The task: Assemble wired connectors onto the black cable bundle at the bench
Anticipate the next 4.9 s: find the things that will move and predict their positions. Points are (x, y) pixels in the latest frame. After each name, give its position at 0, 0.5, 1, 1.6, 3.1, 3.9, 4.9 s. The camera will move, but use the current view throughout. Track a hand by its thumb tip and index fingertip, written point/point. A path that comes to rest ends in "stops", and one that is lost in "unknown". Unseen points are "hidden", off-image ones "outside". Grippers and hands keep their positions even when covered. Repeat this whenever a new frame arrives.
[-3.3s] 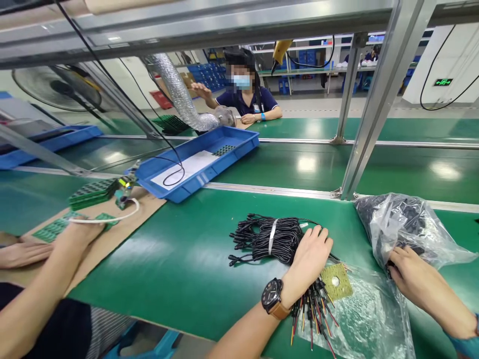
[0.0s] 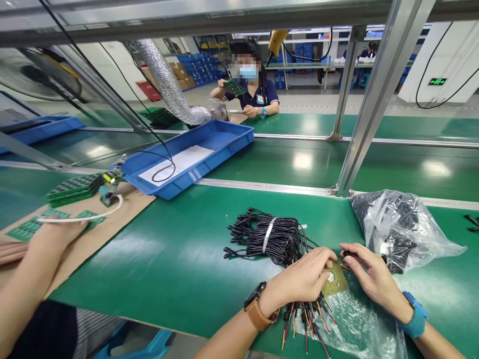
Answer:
black cable with colored wire ends: (329, 262) (328, 259) (325, 259) (326, 261) (329, 257) (329, 259) (326, 252)
small black plastic connector: (345, 253) (345, 260) (330, 262) (331, 262) (338, 257) (335, 260) (335, 253)
left hand: (327, 274)/(337, 266) (324, 262)/(331, 260) (315, 273)/(333, 252) (324, 268)/(335, 255) (331, 259)/(332, 265) (330, 260)/(329, 268) (320, 253)/(325, 257)
right hand: (347, 257)/(340, 249) (343, 265)/(340, 260) (327, 279)/(315, 267) (331, 266)/(327, 269) (339, 261)/(336, 257) (339, 265)/(332, 261) (336, 258)/(334, 254)

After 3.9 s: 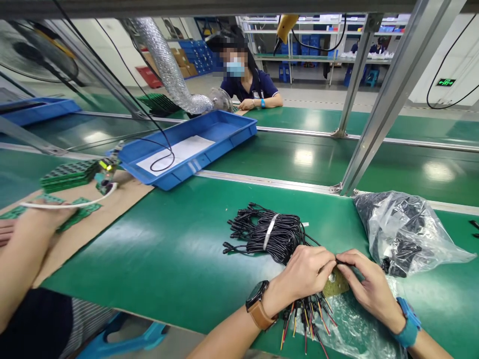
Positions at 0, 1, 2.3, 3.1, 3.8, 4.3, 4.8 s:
left hand: (333, 262)/(330, 270) (322, 254)/(327, 258) (325, 252)/(328, 260) (324, 253)/(326, 262) (323, 253)/(325, 262) (323, 254)/(324, 263) (311, 262)/(317, 269)
right hand: (342, 267)/(335, 262) (339, 259)/(336, 255) (338, 259)/(334, 257) (336, 263)/(333, 261) (335, 263)/(332, 261) (331, 261)/(328, 262) (400, 243)/(402, 256)

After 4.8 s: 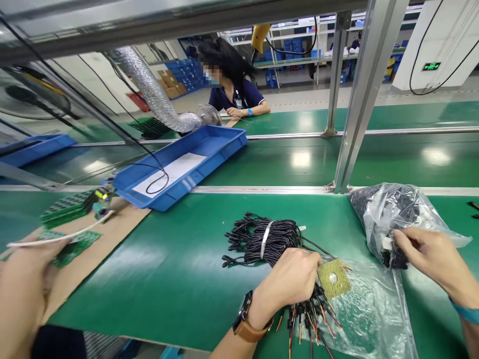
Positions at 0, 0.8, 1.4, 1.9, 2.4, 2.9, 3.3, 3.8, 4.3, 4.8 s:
black cable with colored wire ends: hidden hidden hidden (319, 254) (319, 244) (324, 250) (324, 267) (325, 266) (326, 261) (326, 262)
small black plastic connector: hidden hidden hidden hidden hidden hidden hidden hidden (393, 240) (338, 278)
left hand: (310, 264)/(317, 271) (310, 250)/(322, 251) (310, 249)/(319, 251) (307, 248)/(317, 248) (308, 242)/(315, 243) (313, 250)/(317, 255) (320, 263)/(321, 270) (318, 262)/(317, 272) (317, 262)/(319, 271) (317, 262)/(320, 267)
right hand: (396, 234)/(401, 247) (385, 237)/(384, 223) (389, 239)/(388, 244) (384, 238)/(382, 239) (380, 239)/(381, 242) (387, 238)/(380, 236) (384, 239)/(384, 241) (384, 240)/(380, 237) (392, 241)/(397, 238) (341, 282)/(334, 280)

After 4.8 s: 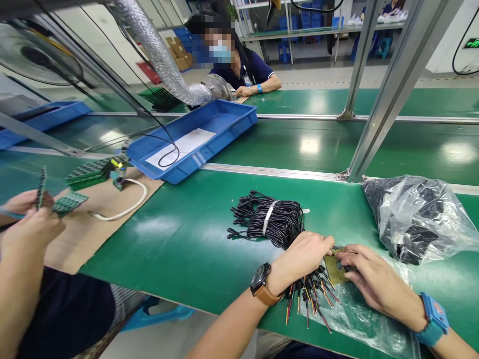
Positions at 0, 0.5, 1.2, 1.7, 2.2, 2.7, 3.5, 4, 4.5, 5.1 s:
small black plastic connector: (345, 266) (350, 263) (359, 247) (350, 250) (349, 253) (347, 249) (338, 246) stops
left hand: (323, 249)/(326, 254) (318, 246)/(323, 254) (332, 254)/(339, 255) (337, 251)/(342, 256) (338, 256)/(339, 260) (335, 257)/(343, 253) (331, 246)/(328, 255) (330, 247)/(327, 256) (326, 242)/(329, 248) (328, 244)/(331, 250)
right hand: (349, 271)/(340, 268) (350, 268)/(341, 260) (361, 251)/(354, 246) (351, 256)/(344, 248) (351, 258)/(348, 253) (352, 258)/(345, 252) (341, 254)/(334, 254) (340, 253)/(333, 253) (341, 250)/(340, 252) (338, 250)/(334, 252)

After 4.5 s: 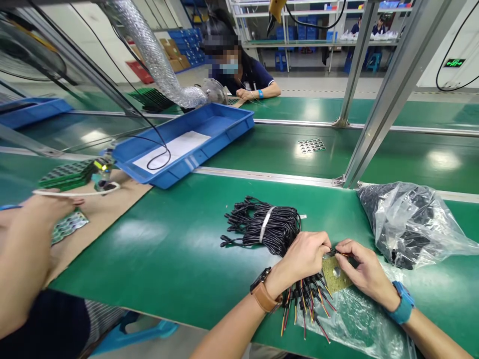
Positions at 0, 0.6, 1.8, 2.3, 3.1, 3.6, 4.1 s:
black cable with colored wire ends: (329, 249) (329, 248) (320, 242) hidden hidden hidden hidden
left hand: (324, 248)/(327, 254) (326, 250)/(329, 257) (321, 244)/(324, 249) (306, 241)/(321, 247) (275, 255)/(286, 212) (304, 242)/(311, 245) (305, 242)/(312, 245)

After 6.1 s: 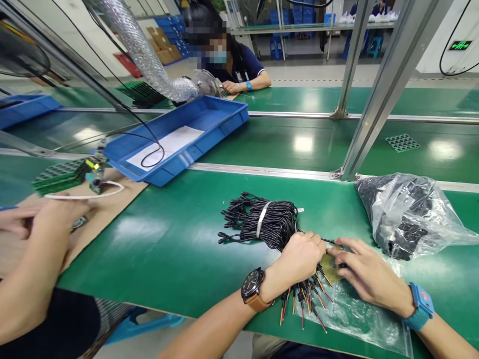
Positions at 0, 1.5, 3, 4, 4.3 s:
black cable with colored wire ends: (326, 251) (338, 260) (331, 253) (329, 249) (327, 250)
small black plastic connector: (342, 265) (346, 259) (336, 254) (334, 250) (332, 251)
left hand: (316, 251)/(317, 255) (338, 259)/(339, 266) (326, 250)/(327, 259) (325, 248)/(327, 254) (320, 248)/(322, 256)
right hand: (343, 268)/(335, 262) (341, 266)/(341, 261) (339, 259)/(332, 255) stops

